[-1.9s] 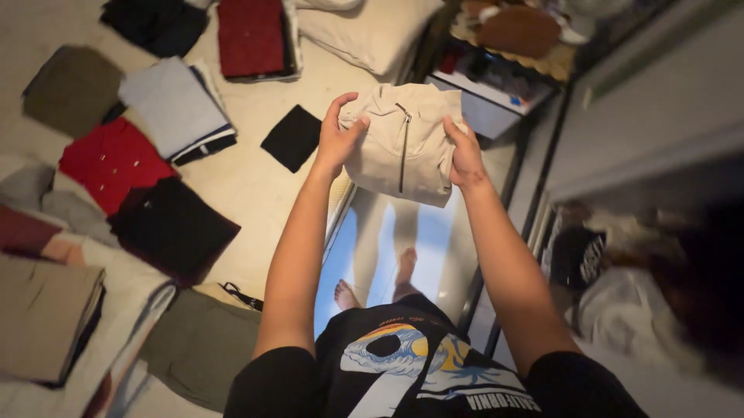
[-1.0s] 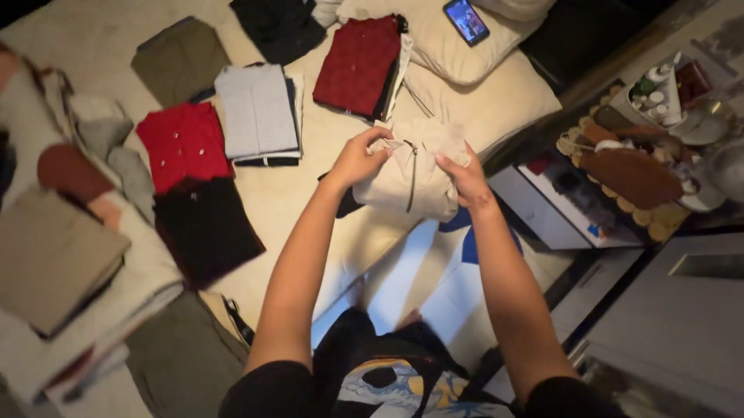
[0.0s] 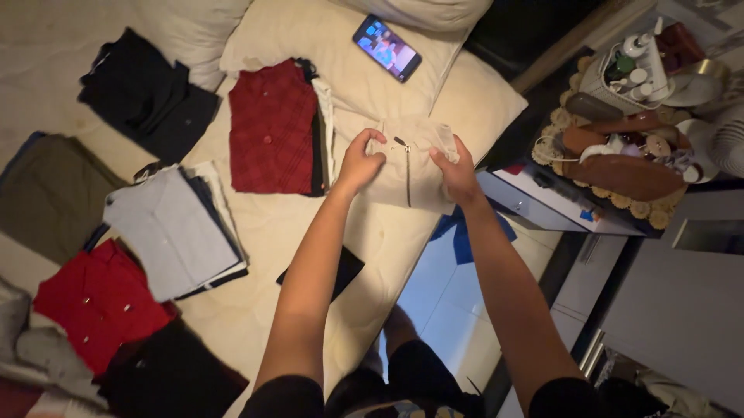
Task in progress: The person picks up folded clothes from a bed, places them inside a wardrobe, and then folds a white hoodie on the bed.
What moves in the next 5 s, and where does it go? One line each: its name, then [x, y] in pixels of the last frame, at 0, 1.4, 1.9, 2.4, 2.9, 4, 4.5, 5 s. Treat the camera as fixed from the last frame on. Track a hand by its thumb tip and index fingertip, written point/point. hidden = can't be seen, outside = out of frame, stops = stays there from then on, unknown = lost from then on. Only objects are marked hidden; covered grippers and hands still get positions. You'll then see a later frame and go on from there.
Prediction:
cream zip-neck top: [407, 165] [342, 207] [300, 148] [296, 156] [272, 247] [292, 355] [279, 335] [286, 336]
left hand: [383, 158]/[384, 142] [317, 200]/[316, 182] [269, 131]/[247, 113] [275, 160]/[267, 151] [262, 255]/[244, 239] [282, 366]/[259, 358] [251, 348]/[237, 341] [264, 355]/[251, 347]
right hand: [426, 147]/[438, 129] [350, 188]/[367, 164] [294, 122]/[307, 100] [299, 135]/[309, 119] [285, 254]/[281, 216] [290, 350]/[279, 327] [255, 334]/[249, 306] [274, 330]/[264, 306]

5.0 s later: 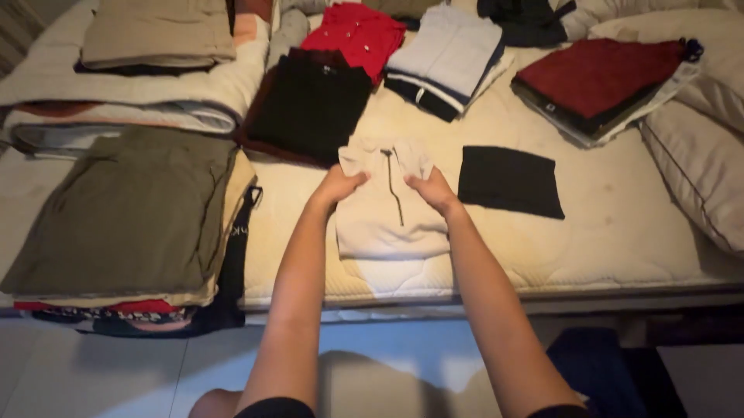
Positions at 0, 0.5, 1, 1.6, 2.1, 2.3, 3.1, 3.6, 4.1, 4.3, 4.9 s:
cream zip-neck top: [391, 201] [411, 213] [393, 185] [394, 206] [390, 206] [389, 206] [392, 204] [388, 206] [380, 211] [382, 212] [387, 202]
left hand: [372, 176]/[363, 168] [387, 190]/[377, 185] [368, 154]/[357, 133] [374, 153]/[379, 146] [369, 142]/[357, 138] [360, 138]/[355, 134] [369, 138]/[360, 125] [354, 151]/[344, 154] [361, 152]/[354, 145] stops
right hand: [401, 176]/[413, 160] [424, 193]/[424, 178] [408, 162]/[418, 141] [407, 160]/[395, 146] [397, 140]/[398, 122] [396, 146]/[399, 143] [398, 144]/[404, 130] [381, 153]/[375, 145] [358, 138]/[367, 136] [370, 127]/[372, 132] [394, 115]/[392, 124]

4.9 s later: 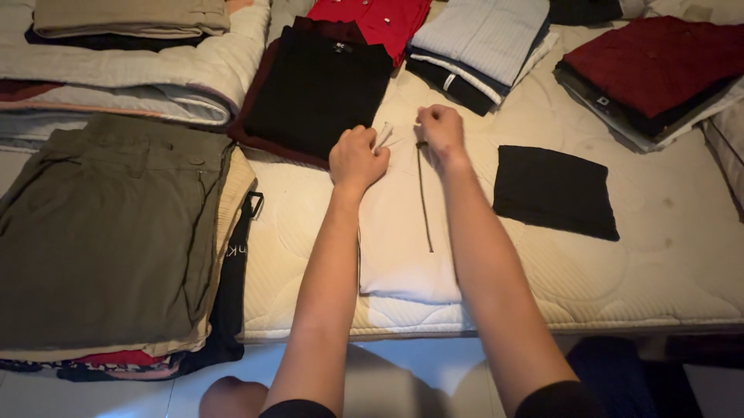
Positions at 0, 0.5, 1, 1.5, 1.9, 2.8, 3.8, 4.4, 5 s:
cream zip-neck top: [407, 215] [411, 211] [403, 208] [415, 204] [371, 155] [146, 195] [142, 226] [167, 229] [101, 212]
left hand: [380, 153]/[372, 152] [392, 139]/[400, 125] [396, 128]/[398, 111] [393, 207]/[350, 197] [347, 143]/[318, 109] [76, 274]/[73, 273] [57, 176]/[65, 177] [97, 153]/[105, 154] [103, 209]/[114, 169]
right hand: [418, 110]/[414, 120] [434, 154]/[450, 138] [429, 137]/[438, 135] [426, 209]/[442, 196] [422, 153]/[432, 126] [174, 238]/[220, 224] [207, 207]/[247, 203] [245, 158]/[254, 159] [87, 196]/[128, 165]

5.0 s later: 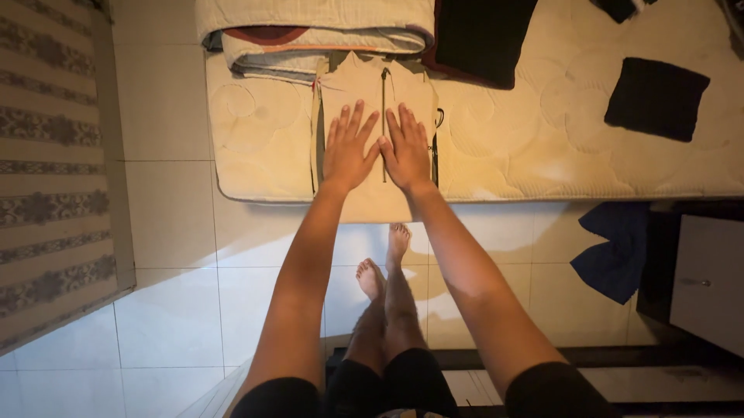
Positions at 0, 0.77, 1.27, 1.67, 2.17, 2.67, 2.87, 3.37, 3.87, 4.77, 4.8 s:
cream zip-neck top: [375, 139] [378, 129] [413, 112] [424, 94] [377, 59] [371, 124] [372, 125] [374, 125] [372, 123] [367, 128] [368, 128]
left hand: [379, 139]/[375, 110] [419, 203]/[410, 169] [428, 111]/[404, 99] [383, 41]/[372, 35] [330, 105]/[323, 95] [329, 166]/[316, 144] [344, 134]/[326, 118] [350, 89]/[335, 87] [336, 76]/[326, 70] [334, 121]/[326, 119] [335, 118]/[327, 116]
right hand: [381, 135]/[388, 108] [418, 191]/[417, 174] [427, 172]/[443, 106] [478, 98]/[454, 57] [437, 128]/[416, 100] [408, 177]/[395, 163] [411, 136]/[415, 113] [404, 99]/[422, 87] [406, 90]/[415, 86] [413, 99]/[414, 103] [414, 99]/[415, 102]

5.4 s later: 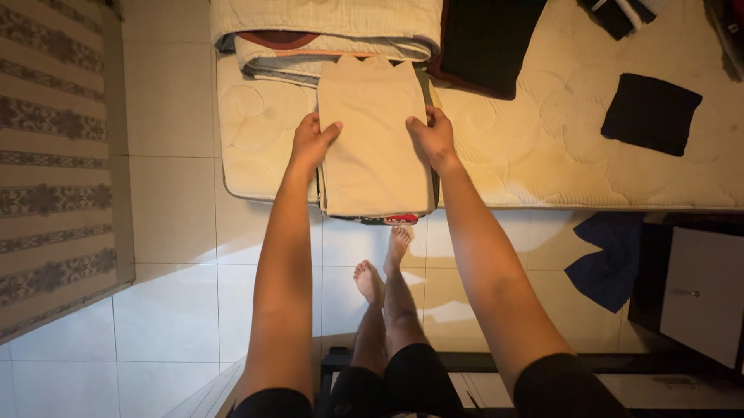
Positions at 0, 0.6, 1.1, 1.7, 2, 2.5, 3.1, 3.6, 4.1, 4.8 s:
left hand: [341, 123]/[329, 115] [334, 98]/[329, 102] [374, 124]/[363, 95] [373, 163]/[363, 132] [369, 121]/[351, 93] [371, 126]/[347, 89] [338, 131]/[311, 116] [386, 65]/[384, 39] [548, 204]/[566, 185] outside
right hand: [408, 118]/[420, 109] [407, 83]/[411, 93] [382, 127]/[391, 101] [376, 179]/[384, 148] [369, 130]/[379, 103] [371, 108]/[392, 82] [401, 140]/[411, 116] [509, 116]/[525, 81] [611, 347]/[639, 330] outside

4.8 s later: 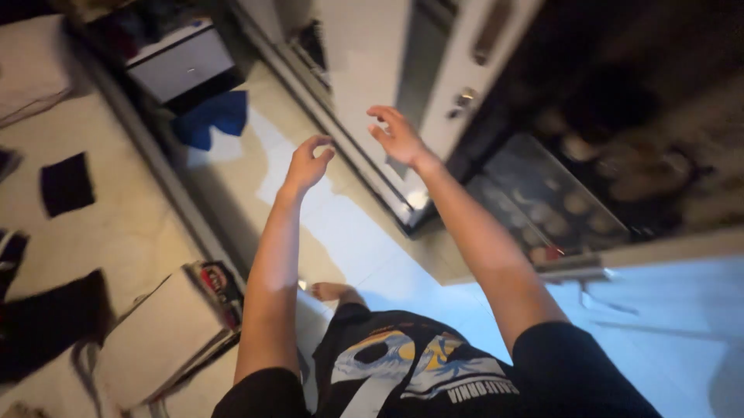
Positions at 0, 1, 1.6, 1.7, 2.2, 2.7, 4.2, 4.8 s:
white sliding wardrobe door: [413, 75] [408, 80] [361, 34] [355, 25] outside outside outside outside
left hand: [333, 149]/[331, 138] [450, 96]/[445, 97] [397, 48]/[391, 48] [389, 41]/[384, 41] [354, 3]/[360, 21] outside/[341, 1] outside outside
right hand: [370, 127]/[367, 113] [432, 138]/[448, 121] [411, 64]/[412, 63] [403, 56]/[404, 54] [368, 29]/[377, 30] [349, 7]/[358, 7] outside [308, 28]/[316, 21]

